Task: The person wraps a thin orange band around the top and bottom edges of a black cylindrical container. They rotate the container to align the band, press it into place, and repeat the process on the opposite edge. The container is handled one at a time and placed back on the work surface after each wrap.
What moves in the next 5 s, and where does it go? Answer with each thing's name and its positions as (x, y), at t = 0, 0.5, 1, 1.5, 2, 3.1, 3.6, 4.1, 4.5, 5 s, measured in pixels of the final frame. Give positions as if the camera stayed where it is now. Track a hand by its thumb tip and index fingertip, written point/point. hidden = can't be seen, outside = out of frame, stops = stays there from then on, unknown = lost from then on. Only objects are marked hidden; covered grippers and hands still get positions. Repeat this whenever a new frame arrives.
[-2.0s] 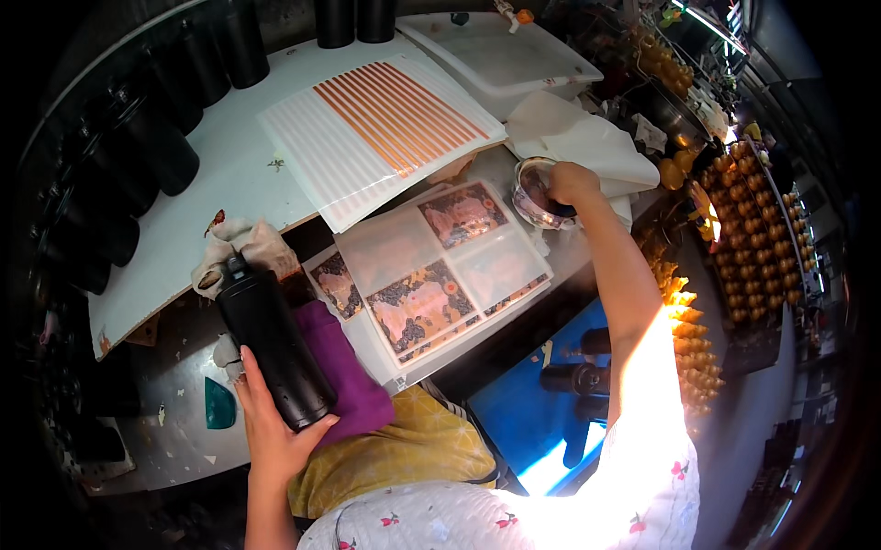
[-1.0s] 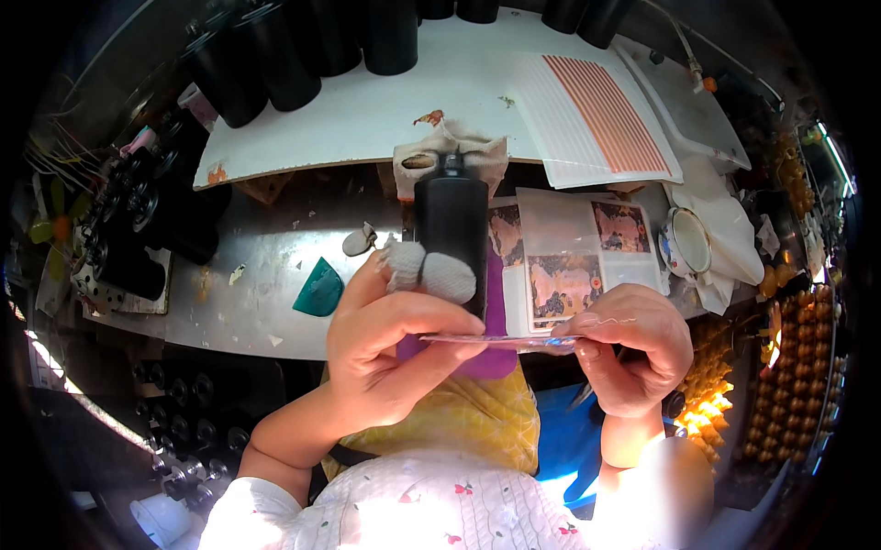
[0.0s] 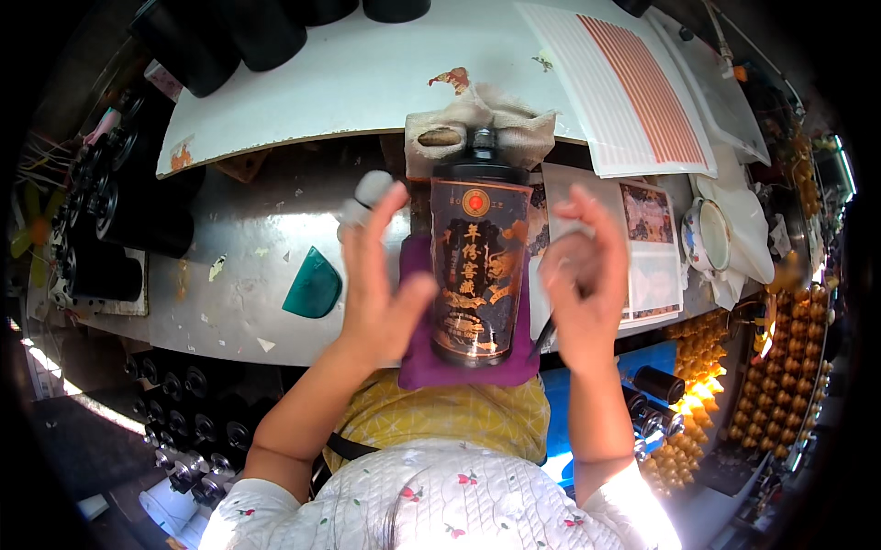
dark blue squeegee: (545, 333) hidden hidden hidden hidden (549, 317) (544, 285) (544, 274) hidden hidden
left hand: (435, 278)/(384, 189) (455, 325)/(434, 229) (463, 317)/(442, 219) (466, 306)/(439, 204) (470, 300)/(434, 191) (479, 385)/(410, 218) (462, 297)/(421, 197) (460, 358)/(405, 211) (471, 371)/(414, 237) (446, 320)/(429, 232)
right hand: (532, 269)/(563, 194) (504, 332)/(529, 215) (510, 326)/(526, 207) (504, 328)/(521, 199) (503, 321)/(524, 186) (516, 252)/(522, 182) (513, 196)/(509, 177) (525, 184)/(506, 184) (522, 288)/(527, 215) (507, 326)/(518, 227)

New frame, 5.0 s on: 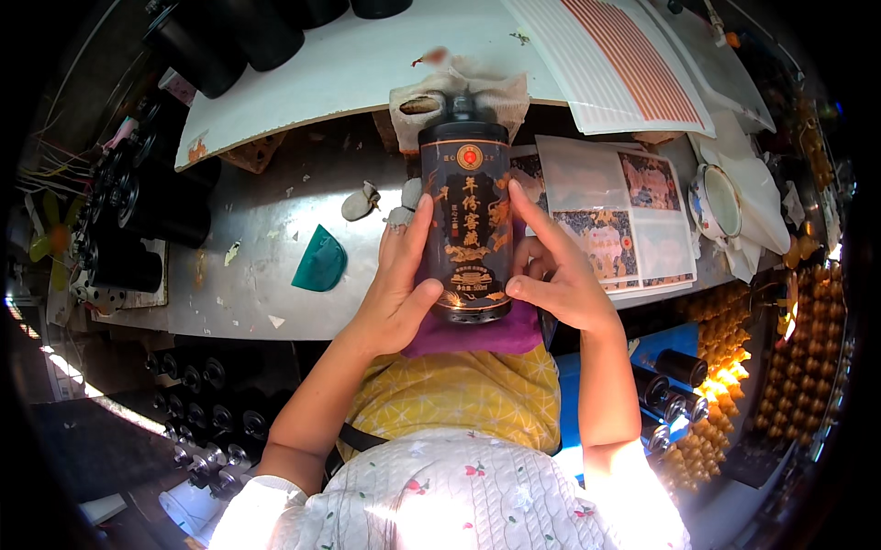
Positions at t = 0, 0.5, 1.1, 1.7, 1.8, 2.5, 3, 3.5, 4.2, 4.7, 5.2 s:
dark blue squeegee: hidden hidden hidden hidden hidden hidden hidden hidden (544, 326) (585, 229) (489, 106)
left hand: (442, 282)/(424, 201) (440, 291)/(415, 202) (436, 285)/(412, 197) (449, 268)/(417, 170) (453, 269)/(421, 173) (463, 291)/(417, 177) (452, 273)/(423, 180) (449, 292)/(428, 204) (446, 298)/(416, 202) (459, 333)/(405, 195) (472, 330)/(417, 197)
right hand: (506, 291)/(509, 190) (508, 292)/(515, 184) (500, 293)/(515, 177) (499, 265)/(508, 164) (498, 262)/(508, 160) (503, 258)/(523, 156) (510, 262)/(530, 159) (510, 294)/(522, 179) (505, 299)/(516, 179) (599, 219)/(595, 199) (493, 140)/(487, 101)

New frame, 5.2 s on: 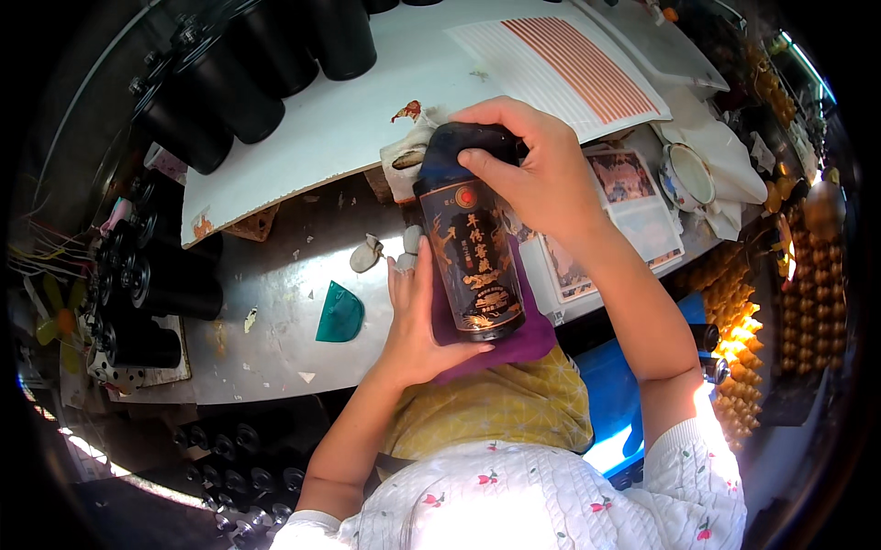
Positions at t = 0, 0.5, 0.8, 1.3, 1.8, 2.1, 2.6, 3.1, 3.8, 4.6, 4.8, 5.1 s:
black cylindrical bottle: (471, 250) (463, 249) (453, 251) (443, 252) (451, 256) (450, 256) (472, 247) (480, 245) (474, 248) (468, 250) (468, 247) (469, 234)
black and gold label decal: (474, 256) (467, 252) (456, 254) (442, 256) (453, 262) (452, 262) (479, 252) (489, 238) (486, 249) (478, 251) (478, 252) (481, 231)
dark blue squeegee: (465, 151) (470, 293) (492, 289) (507, 259) (514, 220) (511, 179) (499, 168) (479, 328) (561, 314) (504, 363) (508, 357) (494, 151)
left hand: (489, 349)/(416, 242) (490, 337)/(415, 242) (486, 349)/(401, 252) (472, 349)/(400, 261) (479, 363)/(390, 259) (479, 352)/(390, 258) (496, 330)/(430, 240) (499, 329)/(429, 248) (492, 318)/(425, 248) (458, 306)/(418, 245) (460, 309)/(419, 246) (513, 371)/(470, 269)
right hand: (474, 180)/(463, 148) (499, 320)/(500, 312) (485, 306)/(507, 291) (493, 254)/(517, 250) (511, 219)/(532, 224) (507, 190)/(524, 187) (491, 219)/(477, 201) (508, 307)/(490, 306) (547, 321)/(563, 309) (522, 365)/(516, 349) (522, 354)/(515, 336) (498, 170)/(495, 139)

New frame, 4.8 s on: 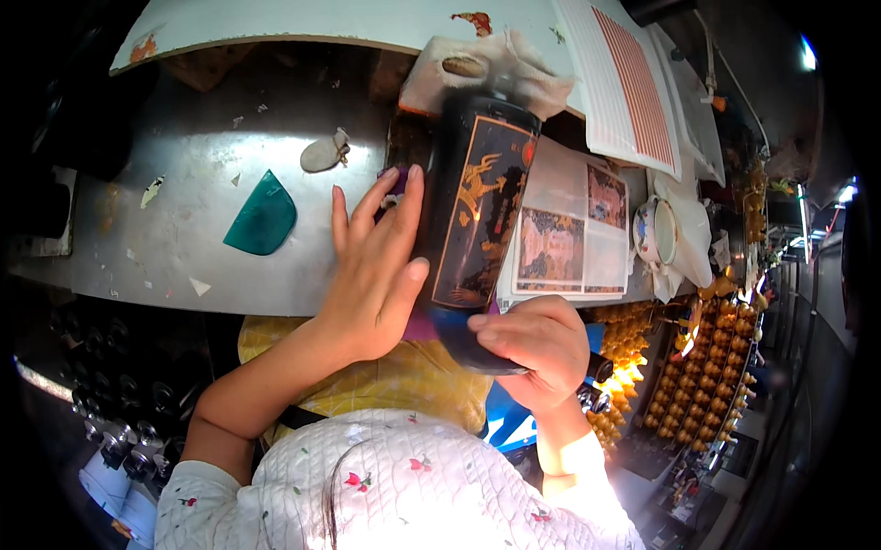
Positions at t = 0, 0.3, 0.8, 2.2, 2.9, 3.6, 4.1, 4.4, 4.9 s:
black cylindrical bottle: (476, 199) (485, 186) (489, 189) (441, 202) (469, 214) stops
black and gold label decal: (486, 210) (502, 189) (496, 201) (441, 211) (479, 219) stops
thin orange band: hidden hidden hidden hidden (659, 214) (530, 153) (524, 158) (524, 160) (511, 177)
dark blue squeegee: (471, 344) (567, 117) (586, 146) (590, 176) (724, 290) (607, 247) stops
left hand: (433, 266)/(408, 169) (477, 363)/(475, 228) (504, 280)/(477, 124) (432, 312)/(395, 182) (556, 262)/(557, 203) (435, 126)/(421, 128) (424, 130)/(408, 127) (426, 128)/(408, 126) (418, 163)/(423, 138)
right hand: (485, 344)/(490, 323) (557, 137)/(577, 107) (568, 155)/(593, 132) (626, 144)/(617, 148) (722, 203)/(726, 210) (611, 174)/(610, 184) stops

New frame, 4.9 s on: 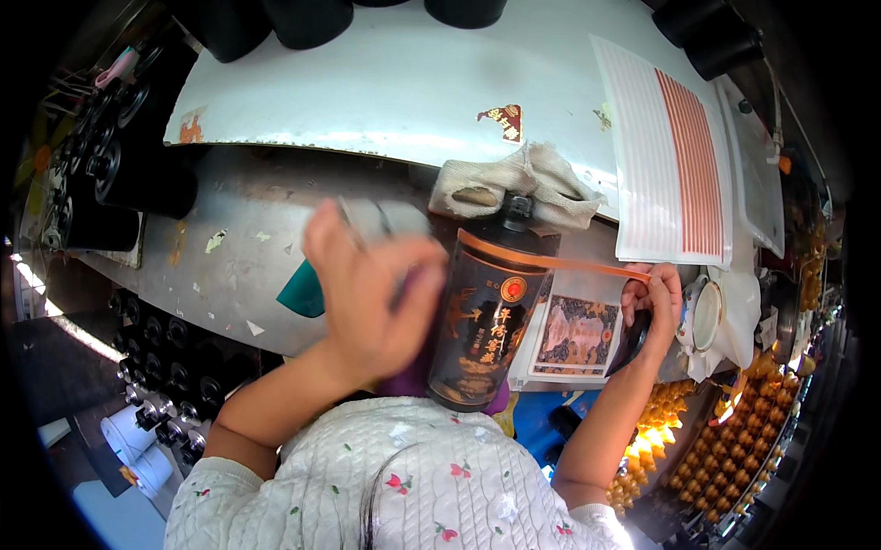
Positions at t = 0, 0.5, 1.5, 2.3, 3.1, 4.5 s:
black cylindrical bottle: (487, 313) (497, 297) (474, 293) (459, 307) (452, 304) (440, 300)
black and gold label decal: (486, 327) (513, 323) (454, 271) hidden hidden (474, 320)
thin orange band: (548, 261) (550, 261) (541, 251) (523, 261) (512, 257) (470, 243)
dark blue squeegee: (629, 341) (635, 339) (615, 353) (597, 364) (585, 354) (564, 321)
left hand: (434, 276)/(438, 257) (506, 370)/(508, 275) (500, 366)/(542, 310) (478, 354)/(428, 223) (471, 354)/(427, 215) (447, 339)/(415, 224)
right hand: (653, 273)/(651, 280) (654, 274)/(651, 282) (641, 285)/(638, 288) (601, 298)/(607, 300) (587, 276)/(591, 281) (533, 282)/(547, 276)

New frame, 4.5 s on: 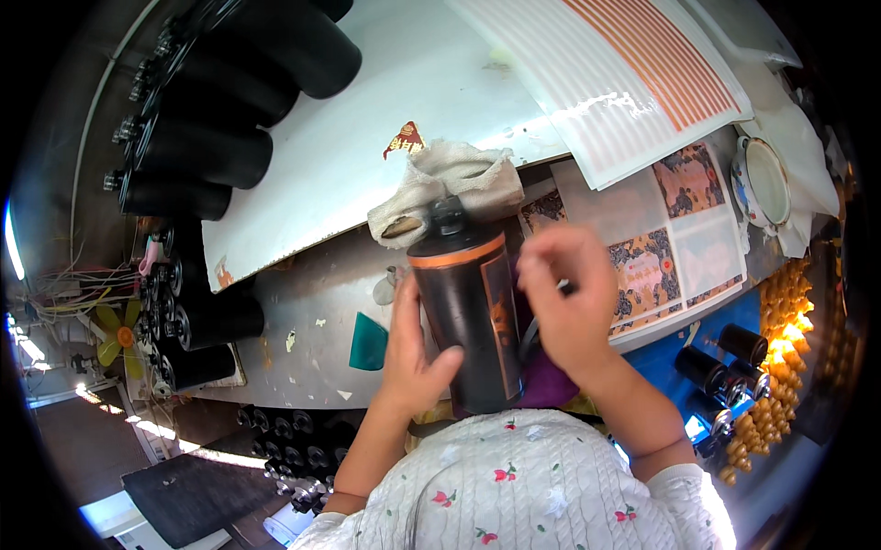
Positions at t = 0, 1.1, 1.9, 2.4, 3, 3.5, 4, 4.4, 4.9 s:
black and gold label decal: (501, 319) (495, 279) (498, 293) (498, 291) (498, 289) (501, 312) stops
thin orange band: (458, 256) (474, 258) (462, 260) (439, 263) (450, 257) (464, 252) (435, 252) (452, 259) (462, 255)
dark blue squeegee: (566, 287) hidden hidden hidden hidden (594, 316) (486, 252) (540, 240) (536, 244)
left hand: (471, 349)/(410, 263) (485, 345)/(412, 259) (487, 348)/(411, 267) (486, 345)/(489, 269) (497, 334)/(471, 257) (500, 342)/(462, 266) (514, 399)/(523, 361) (515, 339)/(460, 255) (515, 352)/(438, 255)
right hand: (516, 266)/(521, 254) (484, 323)/(440, 264) (493, 313)/(512, 216) (498, 302)/(510, 215) (507, 310)/(497, 247) (623, 233)/(594, 211) (495, 258)/(500, 194) (526, 268)/(504, 242) (517, 278)/(499, 243)

